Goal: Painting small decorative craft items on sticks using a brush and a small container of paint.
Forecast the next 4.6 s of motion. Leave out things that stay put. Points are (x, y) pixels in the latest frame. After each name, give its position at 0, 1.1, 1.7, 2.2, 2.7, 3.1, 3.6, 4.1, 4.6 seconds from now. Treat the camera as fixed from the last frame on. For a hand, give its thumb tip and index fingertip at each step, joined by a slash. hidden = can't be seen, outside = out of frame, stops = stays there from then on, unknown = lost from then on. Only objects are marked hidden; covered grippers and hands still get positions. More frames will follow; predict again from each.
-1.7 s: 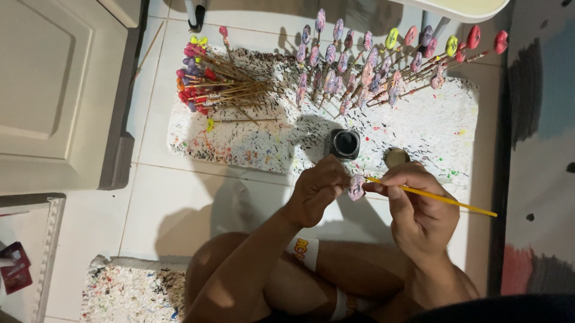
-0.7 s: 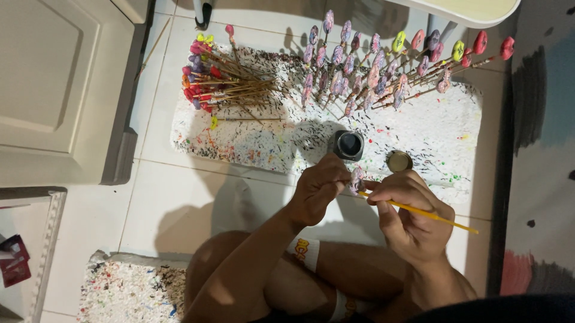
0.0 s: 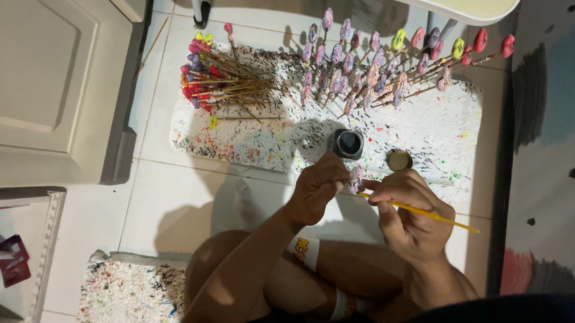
yellow paintbrush: (419, 212) (432, 203) (438, 199) (442, 196) (444, 189) (436, 200) (429, 208) (428, 206) (431, 201)
left hand: (339, 186)/(350, 185) (339, 182)/(347, 189) (344, 186)/(346, 195) (339, 177)/(347, 182) (337, 178)/(346, 185) (343, 185)/(348, 192) stops
right hand: (374, 202)/(373, 198) (405, 198)/(388, 204) (410, 195)/(394, 191) (416, 192)/(406, 189) (417, 188)/(409, 184) (404, 195)/(399, 193) (389, 201)/(389, 199) (385, 201)/(384, 196) (394, 193)/(392, 190)

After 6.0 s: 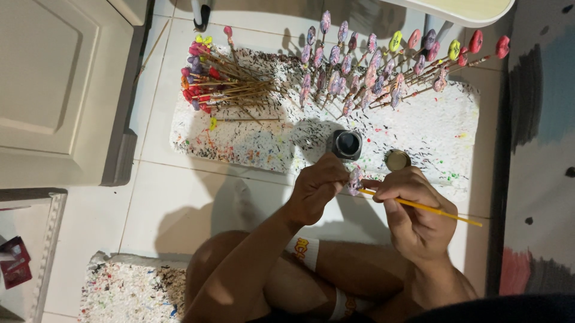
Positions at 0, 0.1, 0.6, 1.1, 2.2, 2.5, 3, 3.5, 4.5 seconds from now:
yellow paintbrush: (420, 207) (419, 207) (420, 207) (433, 165) (398, 145) (437, 194) (427, 208) (438, 204) (426, 206)
lilac craft ornament on a stick: (355, 180) (355, 180) (351, 177) (350, 171) (346, 153) (357, 167) (359, 168) (358, 172) (357, 176)
left hand: (341, 182)/(346, 190) (341, 181)/(346, 189) (337, 179)/(347, 186) (340, 176)/(349, 182) (342, 166)/(354, 167) (352, 176)/(359, 178) (350, 177)/(359, 177) (341, 174)/(350, 178) (344, 173)/(351, 177)
right hand: (388, 194)/(378, 198) (387, 195)/(378, 197) (388, 205)/(380, 208) (421, 160)/(411, 159) (392, 140)/(385, 141) (430, 192)/(404, 183) (393, 192)/(387, 193) (408, 194)/(401, 194) (394, 195)/(386, 196)

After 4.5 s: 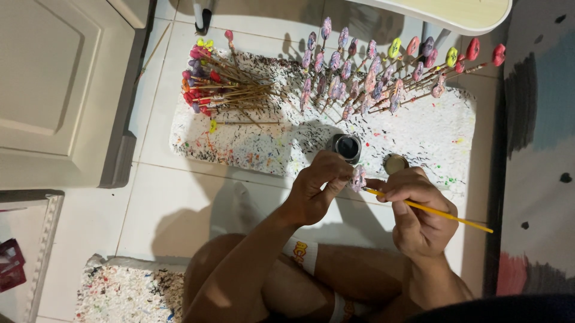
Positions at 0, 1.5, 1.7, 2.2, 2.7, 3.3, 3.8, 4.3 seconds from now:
yellow paintbrush: (427, 209) (429, 196) (432, 174) (373, 145) (374, 144) (436, 205) (431, 209) (430, 210)
lilac craft ornament on a stick: (358, 179) (363, 186) (356, 175) (338, 151) (339, 167) (357, 197) stops
left hand: (345, 176)/(352, 180) (348, 179)/(355, 191) (343, 177)/(351, 182) (326, 164)/(338, 170) (339, 170)/(348, 169) (341, 188)/(356, 180) (350, 191)/(358, 186) (351, 187)/(357, 186)
right hand: (396, 198)/(387, 199) (399, 182)/(391, 182) (419, 160)/(397, 158) (366, 148)/(363, 146) (369, 144)/(362, 142) (402, 200)/(399, 198) (397, 204)/(392, 202) (394, 204)/(387, 206)

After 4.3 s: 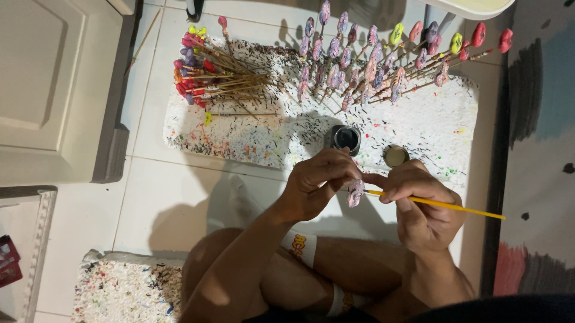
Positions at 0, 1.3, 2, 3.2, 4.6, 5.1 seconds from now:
yellow paintbrush: (434, 204) (417, 217) (463, 190) (375, 139) (425, 202) (427, 201)
lilac craft ornament on a stick: (355, 193) (352, 190) (354, 168) (341, 141) (356, 170) (356, 169)
left hand: (352, 179)/(359, 179) (345, 174)/(357, 177) (343, 171)/(350, 167) (328, 156)/(343, 157) (339, 175)/(349, 185) (338, 175)/(352, 180)
right hand: (397, 197)/(389, 200) (381, 210)/(373, 212) (467, 186)/(427, 184) (367, 141)/(364, 137) (388, 186)/(382, 188) (389, 186)/(383, 189)

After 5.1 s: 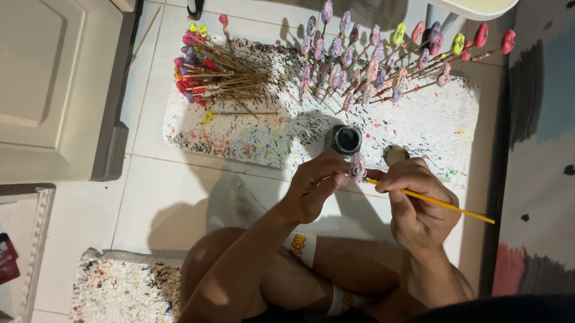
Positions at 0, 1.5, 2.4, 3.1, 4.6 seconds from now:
yellow paintbrush: (429, 200) (374, 136) (441, 198) (436, 199) (472, 186)
lilac craft ornament on a stick: (357, 168) (341, 158) (359, 195) (357, 196) (354, 166)
left hand: (339, 174)/(353, 179) (335, 158)/(347, 156) (349, 183)/(359, 184) (350, 184)/(358, 184) (345, 177)/(352, 176)
right hand: (390, 184)/(384, 187) (369, 139)/(365, 136) (406, 195)/(401, 194) (398, 196)/(393, 196) (439, 174)/(439, 177)

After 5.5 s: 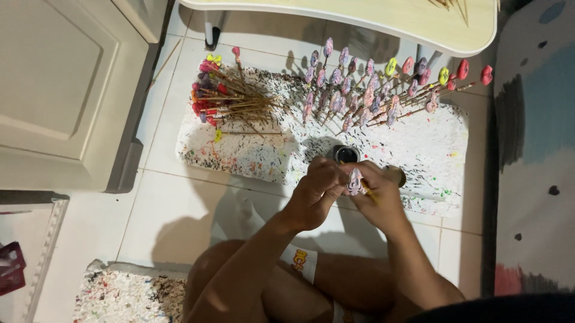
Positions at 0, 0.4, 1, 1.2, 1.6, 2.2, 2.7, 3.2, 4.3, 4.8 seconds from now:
yellow paintbrush: (370, 193) (359, 205) (366, 180) (380, 169) (370, 168) (370, 167) (370, 168) (370, 169) (391, 161) (376, 160)
lilac craft ornament on a stick: (355, 182) (361, 185) (335, 154) (334, 136) (337, 134) (339, 128) (337, 128) (334, 128) (328, 134) (334, 141)
left hand: (343, 183)/(347, 193) (352, 185)/(352, 192) (323, 157)/(326, 152) (327, 146)/(329, 140) (330, 143)/(332, 136) (332, 138)/(335, 132) (329, 138)/(332, 134) (329, 139)/(331, 133) (325, 142)/(328, 131) (329, 155)/(336, 152)
right hand: (345, 187)/(342, 172) (338, 185)/(343, 187) (350, 167)/(350, 161) (354, 166)/(368, 149) (344, 179)/(362, 145) (346, 177)/(360, 144) (348, 175)/(360, 146) (348, 176)/(359, 146) (373, 158)/(363, 152) (372, 159)/(363, 161)

